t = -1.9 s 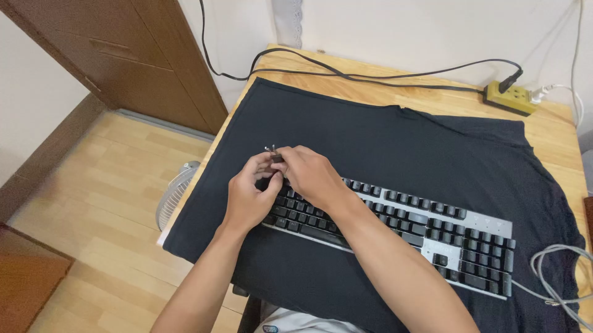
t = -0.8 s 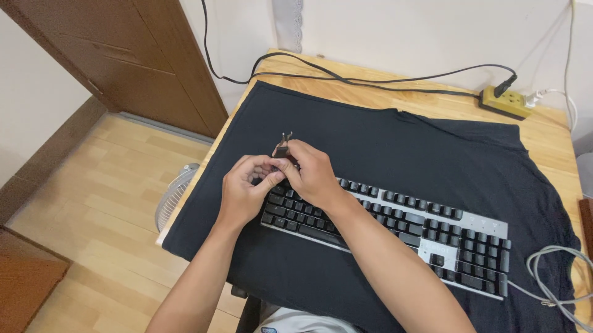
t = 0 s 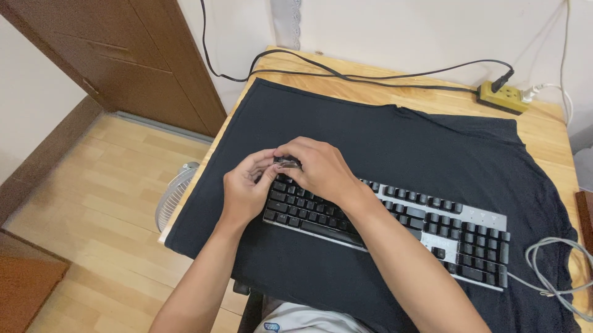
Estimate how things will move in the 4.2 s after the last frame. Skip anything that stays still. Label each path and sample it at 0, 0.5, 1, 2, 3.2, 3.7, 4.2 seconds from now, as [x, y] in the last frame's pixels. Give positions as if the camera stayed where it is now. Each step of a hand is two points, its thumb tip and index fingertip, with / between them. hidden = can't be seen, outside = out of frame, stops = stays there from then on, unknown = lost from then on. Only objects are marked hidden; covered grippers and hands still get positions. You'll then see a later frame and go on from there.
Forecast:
keycap puller with black handle: [288, 163] [306, 105] [305, 113] [312, 145] [303, 162] [303, 162] [308, 155]
black keycap: [279, 161] [310, 110] [308, 113] [304, 117] stops
left hand: [277, 166]/[277, 151] [292, 181]/[294, 157] [294, 181]/[292, 158] [302, 187]/[298, 160] [305, 187]/[300, 161] [299, 177]/[291, 164] [299, 177]/[293, 166]
right hand: [281, 168]/[277, 156] [303, 116]/[303, 108] [304, 120]/[304, 111] [305, 152]/[302, 146] [299, 166]/[298, 160] [293, 164]/[297, 168] [297, 160]/[300, 164]

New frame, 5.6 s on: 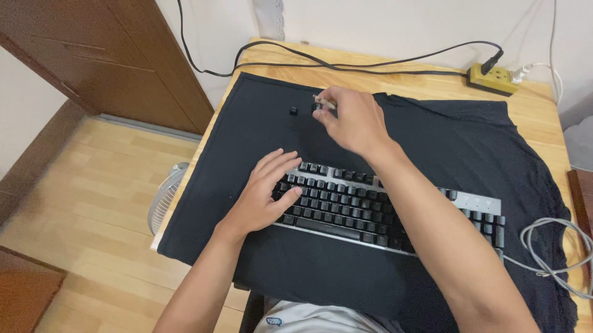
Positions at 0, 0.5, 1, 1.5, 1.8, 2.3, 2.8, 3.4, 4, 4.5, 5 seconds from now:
keycap puller with black handle: [327, 104] [303, 98] [307, 93] [321, 132] [309, 147] [298, 157] [314, 150] [311, 149] [309, 164] [309, 135] [312, 99]
black keycap: [317, 107] [300, 111] stops
black keycap: hidden hidden hidden [305, 164] hidden hidden hidden [297, 165] [291, 158] [305, 142] [308, 112]
left hand: [299, 190]/[301, 159] [299, 191]/[300, 160] [300, 189]/[300, 160] [311, 178]/[307, 158] [310, 181]/[306, 160] [309, 182]/[302, 155] [310, 183]/[304, 154] [307, 169]/[296, 158] [297, 169]/[291, 154] [303, 172]/[301, 139] [306, 176]/[312, 162]
right hand: [320, 114]/[321, 104] [303, 114]/[304, 108] [303, 115]/[305, 99] [310, 140]/[316, 129] [299, 155]/[304, 145] [297, 164]/[295, 153] [302, 155]/[301, 152] [303, 152]/[303, 152] [305, 165]/[297, 160] [310, 148]/[308, 136] [313, 113]/[313, 107]

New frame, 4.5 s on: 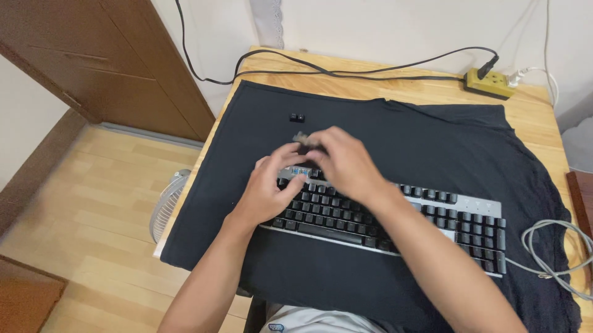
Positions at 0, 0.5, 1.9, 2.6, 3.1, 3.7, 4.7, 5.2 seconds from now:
keycap puller with black handle: [309, 142] [312, 105] [332, 150] [306, 171] [318, 164] [320, 164] [316, 180] [339, 133]
black keycap: [305, 149] [307, 118] stops
black keycap: hidden hidden [317, 173] hidden hidden hidden [304, 167] [331, 132]
left hand: [304, 179]/[301, 145] [306, 182]/[313, 168] [312, 182]/[316, 167] [311, 179]/[313, 166] [309, 181]/[312, 165] [313, 179]/[307, 168] [300, 175]/[301, 158] [310, 183]/[320, 174]
right hand: [310, 154]/[308, 143] [312, 120]/[313, 114] [321, 157]/[319, 154] [309, 175]/[302, 167] [315, 169]/[313, 163] [309, 165]/[310, 167] [309, 171]/[304, 161] [336, 140]/[333, 130]

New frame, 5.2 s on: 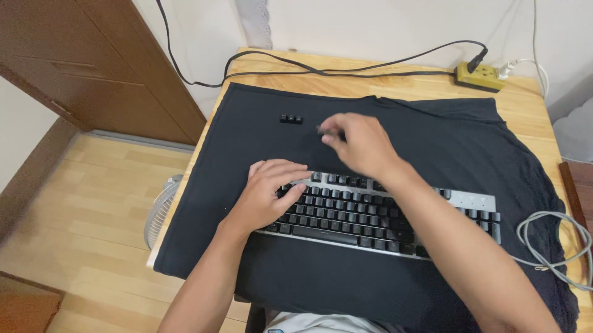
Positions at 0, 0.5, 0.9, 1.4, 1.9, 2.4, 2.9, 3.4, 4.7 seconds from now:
keycap puller with black handle: [330, 133] [304, 114] [302, 114] [326, 132] [332, 151] [304, 181] [318, 169] [321, 167] [320, 185]
black keycap: [322, 132] [304, 121] stops
black keycap: [317, 177] [317, 177] [317, 177] [317, 177] [317, 177] hidden hidden hidden [305, 175]
left hand: [302, 185]/[313, 175] [301, 186]/[309, 176] [302, 186]/[309, 175] [310, 188]/[315, 170] [311, 189]/[313, 169] [314, 189]/[311, 173] [313, 189]/[312, 167] [314, 187]/[309, 165] [299, 184]/[298, 170]
right hand: [328, 140]/[324, 130] [308, 125]/[308, 118] [306, 123]/[308, 115] [328, 145]/[322, 131] [322, 158]/[322, 153] [308, 183]/[305, 177] [313, 173]/[314, 170] [309, 173]/[309, 173] [307, 177]/[306, 169]

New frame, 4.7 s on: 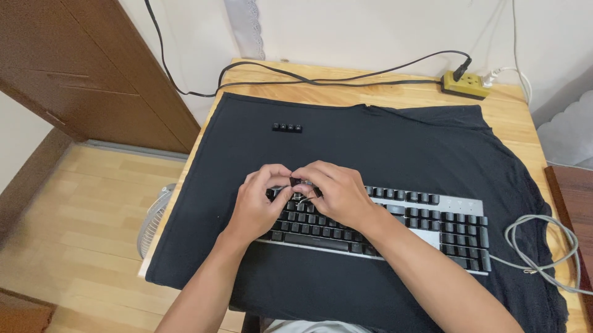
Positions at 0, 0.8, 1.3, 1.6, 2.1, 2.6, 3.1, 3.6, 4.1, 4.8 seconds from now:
keycap puller with black handle: [310, 191] [306, 121] [302, 121] [315, 127] [338, 160] [329, 169] [323, 177] [323, 174] [335, 166] [353, 179]
black keycap: [296, 181] [305, 129] stops
black keycap: hidden [320, 185] [320, 185] [320, 185] hidden hidden hidden hidden hidden [318, 170]
left hand: [290, 191]/[289, 177] [298, 195]/[304, 187] [298, 193]/[304, 185] [299, 193]/[307, 178] [319, 187]/[322, 181] [312, 183]/[319, 179] [307, 183]/[317, 182] [315, 192]/[321, 174] [326, 184]/[323, 169] [322, 178]/[323, 164]
right hand: [297, 183]/[296, 176] [310, 133]/[311, 123] [305, 134]/[305, 122] [322, 135]/[306, 119] [326, 169]/[327, 161] [321, 174]/[322, 171] [318, 183]/[319, 180] [319, 180]/[316, 175] [326, 167]/[323, 167] [345, 166]/[342, 180]

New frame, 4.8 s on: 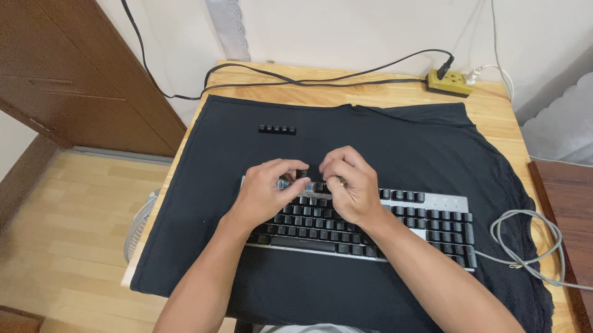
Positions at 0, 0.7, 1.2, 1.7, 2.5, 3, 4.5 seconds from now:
keycap puller with black handle: [337, 181] [325, 160] [299, 123] [294, 125] [337, 160] [308, 188] [347, 188]
black keycap: [302, 173] [318, 154] [298, 132] stops
black keycap: [319, 188] [319, 188] [319, 188] [319, 188] [319, 188] hidden [310, 179]
left hand: [306, 181]/[307, 167] [308, 188]/[311, 165] [311, 195]/[318, 183] [310, 194]/[316, 182] [298, 190]/[316, 179] [292, 192]/[311, 181] [312, 188]/[316, 172]
right hand: [329, 168]/[326, 182] [317, 160]/[317, 150] [300, 134]/[302, 127] [295, 136]/[297, 127] [334, 166]/[333, 162] [312, 189]/[306, 183] [333, 176]/[330, 184]

